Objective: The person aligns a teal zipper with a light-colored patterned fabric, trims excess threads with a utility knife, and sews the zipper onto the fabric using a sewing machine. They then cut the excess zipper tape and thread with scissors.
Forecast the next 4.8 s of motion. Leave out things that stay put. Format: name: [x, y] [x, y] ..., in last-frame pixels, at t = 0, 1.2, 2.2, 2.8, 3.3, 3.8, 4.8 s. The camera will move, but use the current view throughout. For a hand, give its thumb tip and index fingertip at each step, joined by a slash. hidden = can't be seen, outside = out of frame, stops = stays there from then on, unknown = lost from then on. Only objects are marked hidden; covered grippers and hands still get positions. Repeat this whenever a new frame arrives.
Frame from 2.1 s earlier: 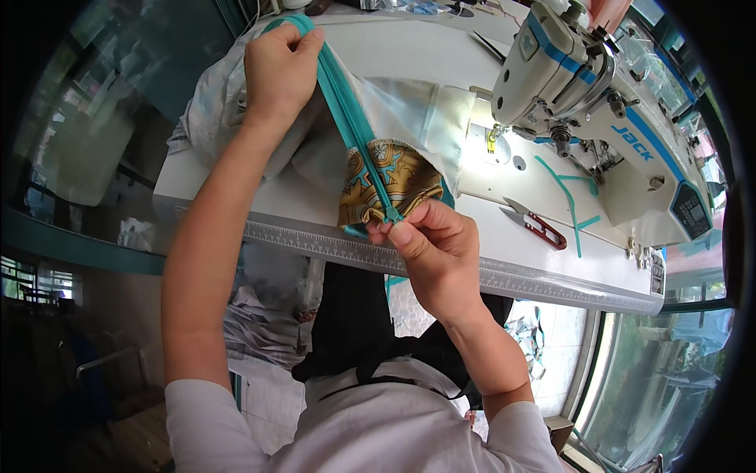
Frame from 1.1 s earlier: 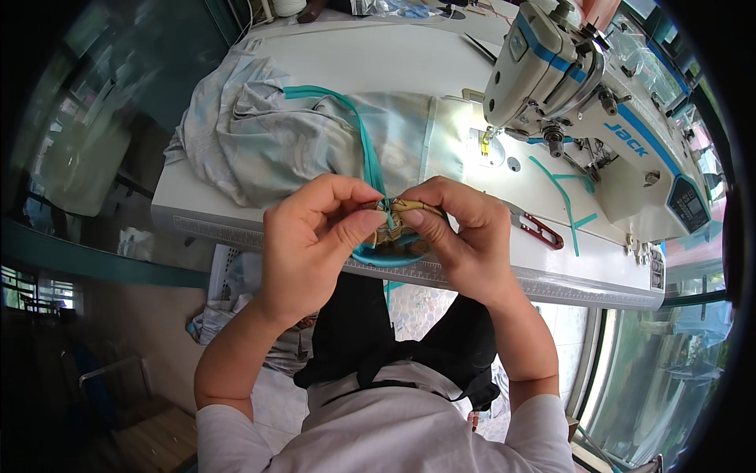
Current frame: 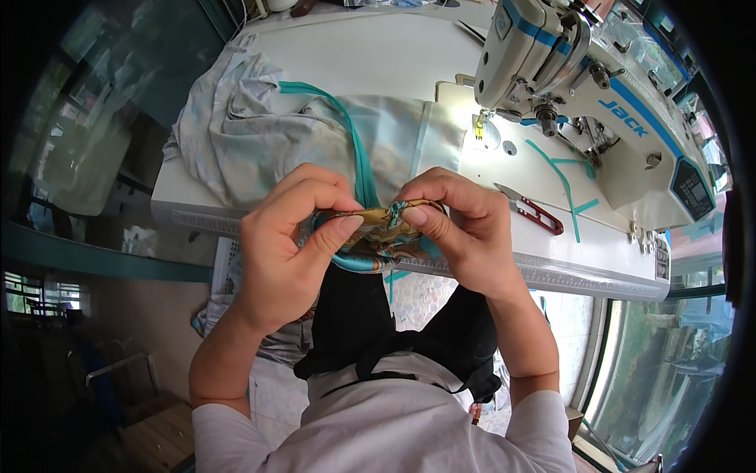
left hand: [357, 221]/[346, 208] [371, 263]/[372, 245] [365, 218]/[368, 218] [367, 220]/[369, 219] [367, 242]/[373, 235] [365, 249]/[370, 231] [379, 228]/[372, 197]
right hand: [405, 212]/[398, 203] [403, 256]/[396, 242] [377, 243]/[376, 251] [387, 225]/[380, 237] [384, 242]/[368, 259] [360, 270]/[352, 260] [352, 182]/[353, 140]

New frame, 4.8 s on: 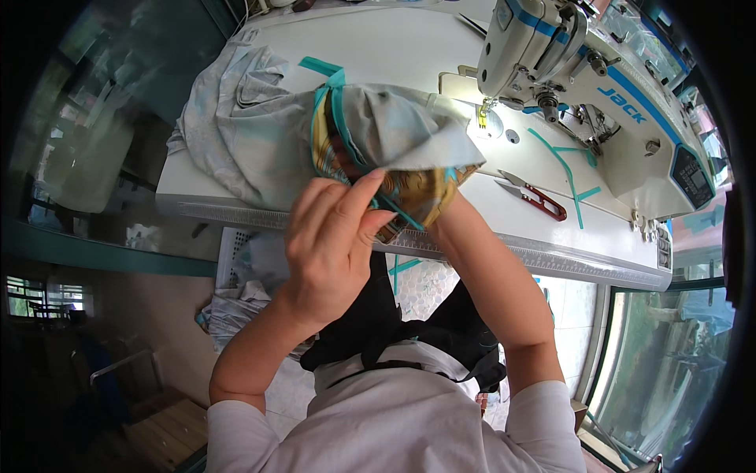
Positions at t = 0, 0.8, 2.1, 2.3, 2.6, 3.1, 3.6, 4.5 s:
pale patterned garment with teal zipper: [325, 142] [327, 170] [321, 172] [321, 169] [320, 162] [306, 133] [338, 141] [320, 148]
left hand: [386, 214]/[380, 182] [366, 267]/[354, 253] [371, 229]/[387, 223] [383, 238]/[394, 226] [388, 247]/[388, 226] [327, 200]/[319, 175] [372, 200]/[352, 185] [361, 212]/[360, 207]
right hand: [357, 171]/[357, 129] [378, 240]/[361, 220] [381, 183]/[372, 188] [377, 183]/[371, 187] [377, 176]/[371, 180] [389, 190]/[392, 187] [423, 197]/[422, 188] [385, 230]/[395, 205]

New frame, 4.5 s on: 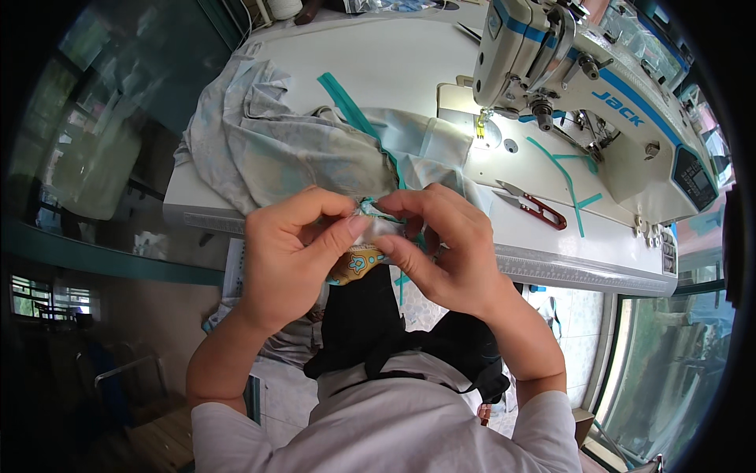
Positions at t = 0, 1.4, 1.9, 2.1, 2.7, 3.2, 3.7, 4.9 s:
pale patterned garment with teal zipper: [321, 160] [313, 140] [329, 142] [328, 142] [326, 142] [325, 142] [324, 142] [313, 136]
red-handled thread snips: [535, 207] [536, 200] [421, 263] [408, 243] [405, 237] [405, 237] [405, 237] [400, 267]
left hand: [360, 222]/[359, 217] [347, 221]/[357, 214] [358, 221]/[381, 220] stops
right hand: [384, 239]/[393, 216] [550, 213]/[543, 195] [407, 283]/[415, 225] [405, 261]/[408, 218] [405, 256]/[407, 213] [408, 255]/[409, 213] [409, 253]/[410, 213] [413, 242]/[394, 208]

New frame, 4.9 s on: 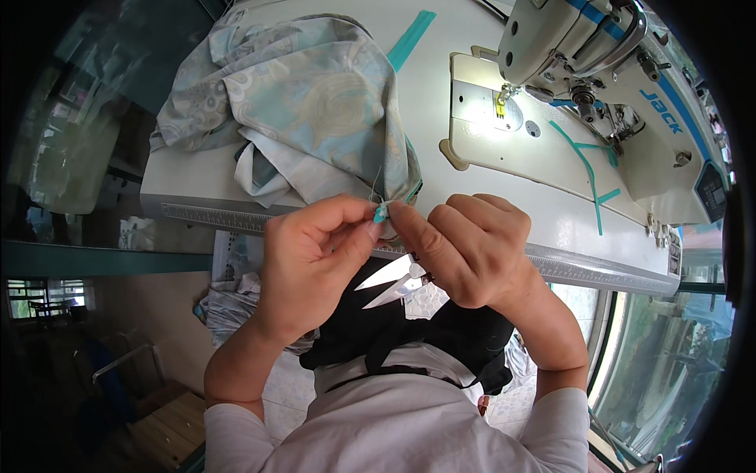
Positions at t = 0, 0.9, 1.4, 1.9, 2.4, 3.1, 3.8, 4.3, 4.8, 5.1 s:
pale patterned garment with teal zipper: [301, 112] [311, 114] [314, 113] [316, 115] [309, 116] [307, 87] [310, 91] [327, 107] [336, 105] [335, 105]
red-handled thread snips: [411, 274] [434, 254] [416, 240] [417, 241] [477, 256] [438, 213] [515, 146] [506, 183] [507, 196] [504, 225]
left hand: [373, 227]/[383, 217] [352, 211]/[363, 205] [366, 223]/[378, 210] [372, 229]/[383, 215] [373, 224]/[380, 211] [370, 183]/[407, 148] [422, 132]/[413, 143] [423, 189]/[433, 186] [431, 198]/[440, 195] [440, 200]/[446, 195]
right hand: [423, 240]/[404, 202] [416, 270]/[428, 212] [416, 257]/[422, 219] [416, 259]/[424, 220] [433, 255]/[444, 219] [408, 212]/[416, 178] [478, 164]/[464, 136] [466, 190]/[460, 177] [468, 205]/[469, 189] [462, 218]/[478, 205]

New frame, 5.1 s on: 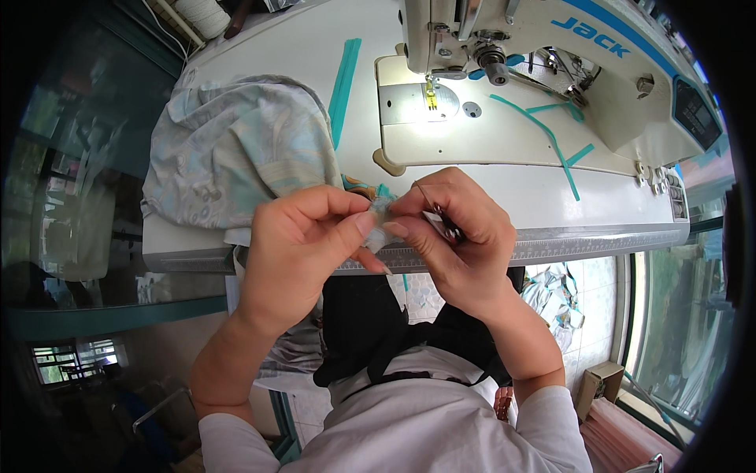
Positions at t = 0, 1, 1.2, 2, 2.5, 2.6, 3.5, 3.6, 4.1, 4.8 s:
red-handled thread snips: [444, 221] [466, 233] [451, 226] [500, 220] [469, 233] [460, 235] [518, 221] [498, 251] [453, 285] [457, 286]
left hand: [365, 214]/[376, 206] [380, 226]/[383, 221] [386, 231]/[390, 223] [395, 233]/[396, 231] [398, 238]/[403, 230] [395, 243]/[403, 232] [399, 242]/[403, 235] [402, 243]/[406, 235] [398, 242]/[403, 241] [399, 244]/[401, 242]
right hand: [401, 224]/[407, 209] [421, 232]/[428, 222] [414, 226]/[421, 220] [451, 222]/[461, 223] [423, 234]/[438, 229] [429, 238]/[440, 229] [477, 215]/[473, 216] [457, 237]/[454, 231] [441, 254]/[437, 230] [449, 263]/[455, 233]

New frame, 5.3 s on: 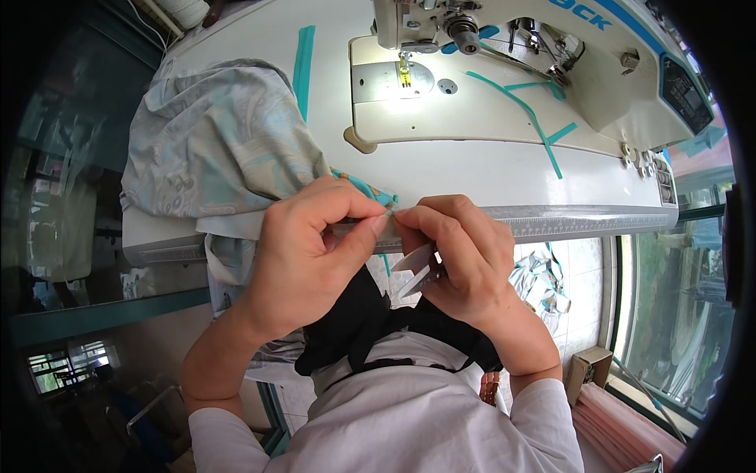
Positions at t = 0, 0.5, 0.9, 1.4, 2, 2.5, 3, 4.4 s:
red-handled thread snips: [422, 267] [448, 281] [429, 272] [507, 219] [433, 226] [507, 169] [454, 231] [448, 179]
left hand: [367, 224]/[373, 223] [370, 225]/[372, 224] [373, 227]/[375, 226] [366, 214]/[368, 213] [370, 224]/[375, 223] [362, 220]/[364, 220] [354, 200]/[359, 195] [337, 189]/[354, 189]
right hand: [420, 245]/[410, 212] [420, 227]/[424, 219] [418, 240]/[413, 214] [429, 228]/[438, 217] [410, 214]/[420, 210] [458, 153]/[476, 151] [403, 221]/[402, 203] [450, 192]/[451, 151]

